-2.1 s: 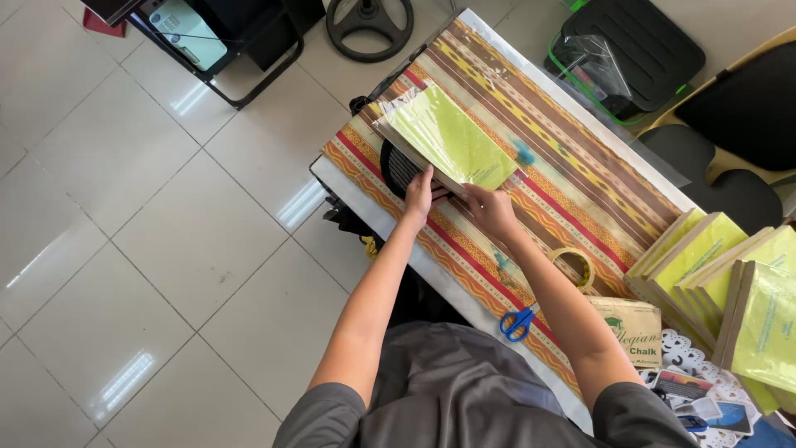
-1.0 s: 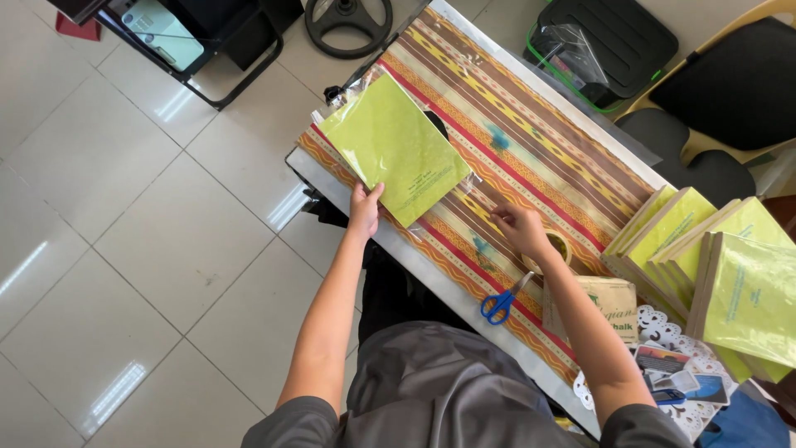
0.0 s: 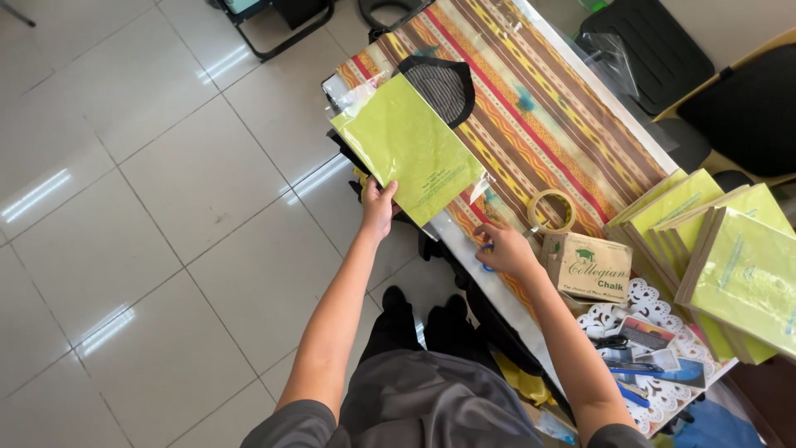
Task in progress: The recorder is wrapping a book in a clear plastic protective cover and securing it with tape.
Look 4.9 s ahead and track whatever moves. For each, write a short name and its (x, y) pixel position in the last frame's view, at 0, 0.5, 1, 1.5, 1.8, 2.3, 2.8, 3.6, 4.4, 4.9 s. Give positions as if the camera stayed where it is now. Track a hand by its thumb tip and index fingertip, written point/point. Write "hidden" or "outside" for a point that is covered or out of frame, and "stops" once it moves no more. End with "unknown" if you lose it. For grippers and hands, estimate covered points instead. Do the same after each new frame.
green book in clear plastic cover: (408, 149) (416, 156) (406, 156) (358, 113) (337, 82) (339, 27) (341, 23) (329, 18) (332, 16) (332, 11)
blue-handled scissors: (491, 247) (491, 230) (479, 221) (455, 138) (444, 120) (439, 133) (439, 126) (457, 118) (458, 111) (458, 107)
left hand: (394, 181)/(390, 171) (408, 192)/(398, 181) (403, 192)/(394, 181) (353, 144)/(344, 136) (328, 113)/(320, 102) (327, 68)/(323, 59) (326, 64)/(322, 54) (316, 64)/(313, 56) (316, 57)/(316, 49) (316, 51)/(313, 41)
right hand: (479, 253)/(477, 235) (498, 245)/(484, 229) (488, 236)/(477, 213) (454, 146)/(450, 122) (435, 137)/(427, 117) (427, 139)/(439, 145) (434, 131)/(434, 133) (452, 113)/(454, 127) (453, 109)/(458, 123) (450, 109)/(458, 121)

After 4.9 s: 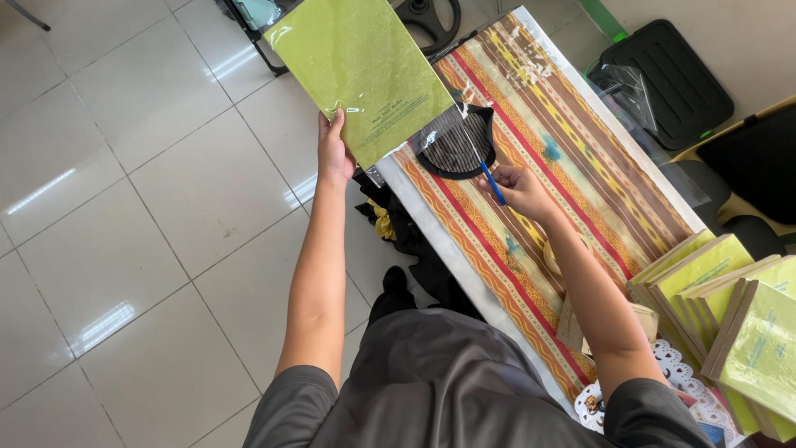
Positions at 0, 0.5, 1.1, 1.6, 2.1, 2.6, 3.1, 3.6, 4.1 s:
green book in clear plastic cover: (358, 70) (360, 68) (357, 71) (353, 73) (348, 71) (355, 70) (354, 70) (356, 73) (374, 79)
blue-handled scissors: (484, 167) (483, 166) (483, 171) (478, 168) (480, 166) (478, 163) (477, 164) (474, 157) (466, 136)
left hand: (339, 111)/(335, 97) (340, 109)/(336, 96) (335, 111)/(334, 97) (332, 112)/(328, 98) (327, 109)/(325, 94) (333, 110)/(331, 96) (332, 109)/(330, 95) (335, 115)/(333, 101) (357, 122)/(358, 114)
right hand: (481, 184)/(489, 194) (481, 184)/(487, 194) (485, 185)/(489, 201) (476, 186)/(487, 201) (476, 183)/(486, 198) (475, 179)/(484, 195) (473, 179)/(481, 196) (469, 175)/(478, 191) (456, 150)/(467, 170)

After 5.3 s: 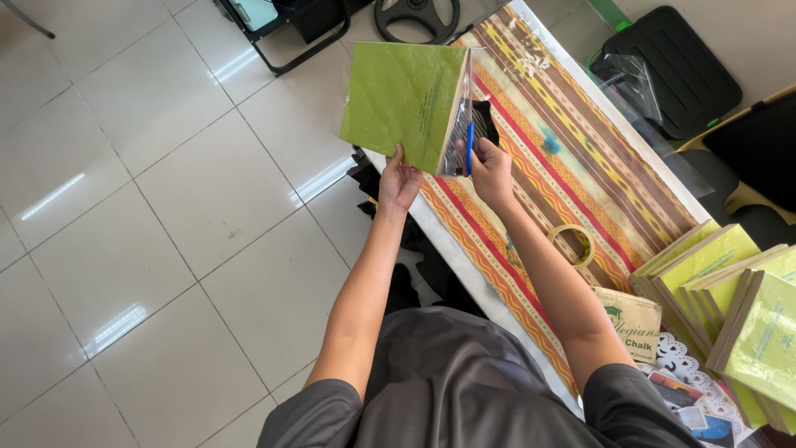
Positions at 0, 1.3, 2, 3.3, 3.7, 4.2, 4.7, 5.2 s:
green book in clear plastic cover: (404, 105) (406, 98) (400, 97) (415, 107) (412, 133) (414, 148) (421, 155) (421, 156)
blue-handled scissors: (470, 126) (486, 128) (508, 126) (534, 183) (536, 202) (537, 214) (543, 217) (544, 218)
left hand: (396, 146)/(401, 138) (382, 135)/(392, 128) (366, 129)/(380, 127) (372, 116)/(380, 113) (370, 139)/(378, 129) (371, 156)/(380, 151) (376, 161)/(386, 160) (377, 162)/(388, 161)
right hand: (457, 143)/(469, 163) (472, 150)/(491, 166) (511, 153)/(522, 146) (543, 202)/(558, 196) (548, 218)/(565, 210) (550, 229)/(570, 221) (555, 229)/(574, 222) (557, 231)/(576, 221)

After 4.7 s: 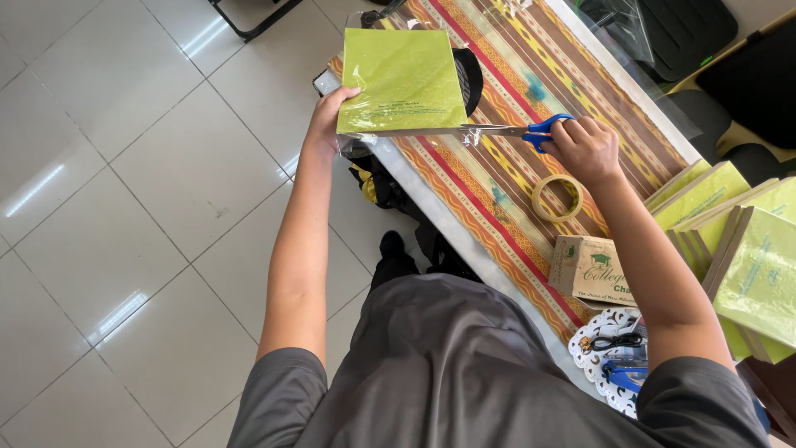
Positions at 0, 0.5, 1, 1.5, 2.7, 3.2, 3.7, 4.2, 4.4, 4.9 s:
green book in clear plastic cover: (399, 80) (400, 81) (399, 82) (399, 73) (443, 173) (445, 154) (447, 95) (444, 125) (448, 115) (433, 100)
blue-handled scissors: (525, 131) (526, 132) (530, 129) (537, 108) (450, 100) (453, 107) (529, 45) (464, 105) (466, 67) (507, 88)
left hand: (353, 88)/(365, 90) (354, 89)/(367, 90) (353, 88)/(366, 92) (365, 98)/(371, 84) (439, 148)/(448, 144) (442, 136)/(438, 123) (406, 115)/(415, 117) (440, 130)/(449, 118) (434, 128)/(434, 120) (407, 124)/(396, 112)
right hand: (538, 143)/(557, 132) (541, 144)/(558, 131) (545, 137)/(562, 128) (525, 125)/(523, 138) (461, 125)/(469, 106) (464, 134)/(476, 119) (503, 87)/(520, 84) (451, 133)/(452, 129) (467, 110)/(459, 103) (484, 108)/(483, 91)

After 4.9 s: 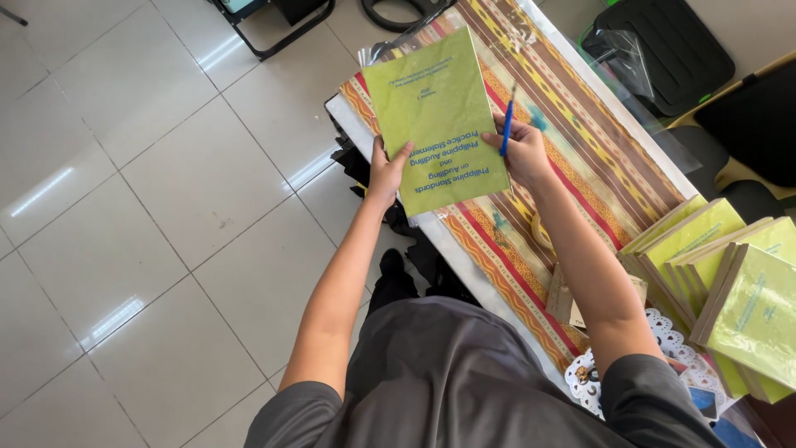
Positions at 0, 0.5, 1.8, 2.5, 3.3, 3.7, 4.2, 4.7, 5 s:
green book in clear plastic cover: (435, 122) (417, 122) (384, 101) (343, 80) (339, 81) (336, 80) (344, 83) stops
blue-handled scissors: (509, 115) (514, 114) (471, 171) (464, 180) (470, 180) stops
left hand: (409, 144)/(399, 131) (396, 161)/(391, 139) (374, 146)/(362, 126) (336, 130)/(321, 108) (333, 130)/(316, 106) (330, 129)/(314, 104) (336, 132)/(321, 108) stops
right hand: (486, 133)/(485, 115) (493, 126)/(486, 140) (482, 189)/(496, 159) (476, 192)/(467, 211) (481, 194)/(479, 214) (486, 196)/(483, 216) (481, 192)/(478, 211) stops

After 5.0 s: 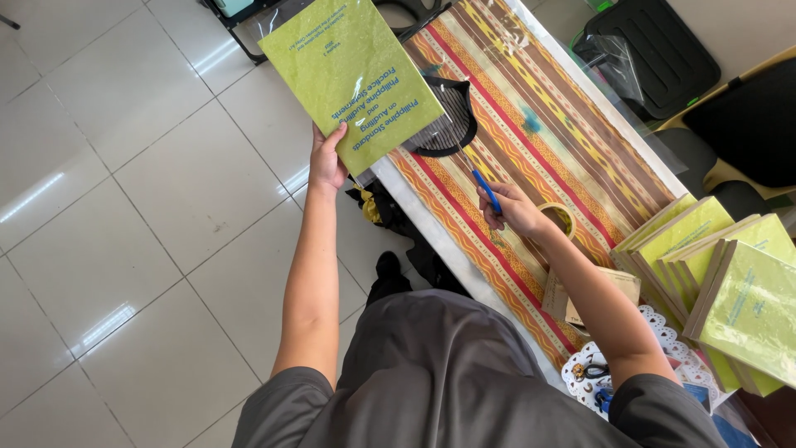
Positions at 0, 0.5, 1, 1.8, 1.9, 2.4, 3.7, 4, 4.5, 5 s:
green book in clear plastic cover: (352, 78) (355, 80) (346, 76) (355, 79) (355, 79) (355, 79) (358, 81) (363, 88) (383, 103) (395, 116)
blue-handled scissors: (475, 173) (474, 177) (472, 188) (474, 177) (474, 176) (474, 178) (474, 180) (476, 175) (476, 157) (470, 145)
left hand: (344, 125)/(329, 103) (346, 128)/(332, 107) (340, 123)/(327, 101) (346, 125)/(333, 102) (345, 125)/(333, 103) (345, 125)/(333, 102) (347, 126)/(336, 104) (355, 131)/(344, 109) (381, 142)/(369, 126) (399, 150)/(404, 138)
right hand: (483, 187)/(484, 205) (483, 194)/(468, 199) (482, 206)/(478, 219) (478, 192)/(479, 212) (477, 193)/(480, 212) (477, 193)/(481, 212) (476, 196)/(482, 217) (478, 191)/(477, 209) (472, 174)/(466, 187) (464, 161)/(460, 177)

